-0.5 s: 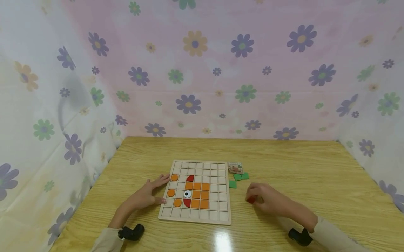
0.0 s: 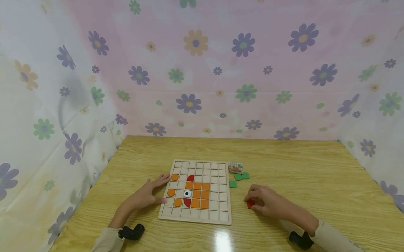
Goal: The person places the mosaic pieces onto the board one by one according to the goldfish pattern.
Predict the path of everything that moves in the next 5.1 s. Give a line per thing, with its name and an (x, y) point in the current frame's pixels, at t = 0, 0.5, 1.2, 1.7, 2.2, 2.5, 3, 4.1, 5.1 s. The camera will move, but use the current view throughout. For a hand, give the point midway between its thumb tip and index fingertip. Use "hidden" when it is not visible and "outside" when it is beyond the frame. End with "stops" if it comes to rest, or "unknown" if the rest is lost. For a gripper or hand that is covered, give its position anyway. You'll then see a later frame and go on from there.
red quarter-circle mosaic piece: (250, 204) (246, 206) (236, 205) (224, 204) (215, 205) stops
right hand: (251, 207) (249, 208) (239, 206) (227, 205) (217, 205) (216, 205) (217, 205) (232, 191) (238, 188)

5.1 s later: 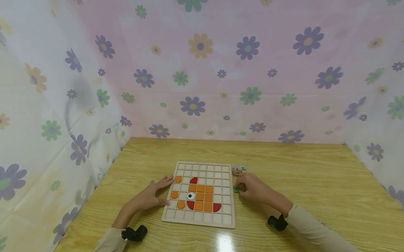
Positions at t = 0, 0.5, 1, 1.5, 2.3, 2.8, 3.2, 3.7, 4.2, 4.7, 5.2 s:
green square mosaic piece: (237, 189) (236, 187) (227, 181) (219, 178) (217, 175) stops
right hand: (241, 191) (240, 189) (230, 182) (223, 178) (221, 176) (221, 176) (227, 180) (239, 182) (245, 183) (246, 185) (245, 188)

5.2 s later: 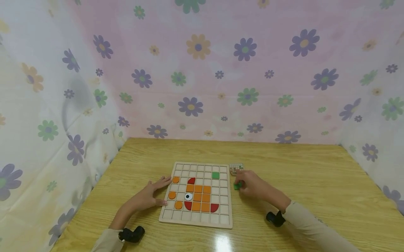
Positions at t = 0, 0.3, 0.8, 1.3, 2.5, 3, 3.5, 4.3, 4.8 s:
green square mosaic piece: (238, 185) (235, 185) (227, 183) (220, 184) (215, 183) stops
right hand: (243, 188) (240, 186) (231, 184) (225, 184) (219, 184) (221, 185) (234, 184) (250, 184) (254, 185)

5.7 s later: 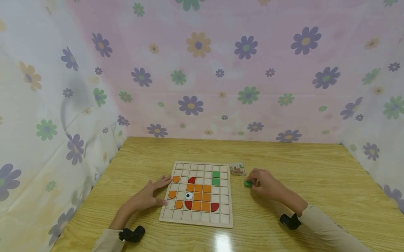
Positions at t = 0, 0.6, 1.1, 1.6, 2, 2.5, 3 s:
green square mosaic piece: (248, 183) (243, 183) (238, 183) (231, 183) (227, 183) (224, 183) (223, 183)
right hand: (254, 185) (249, 185) (244, 184) (237, 185) (232, 184) (230, 185) (229, 186)

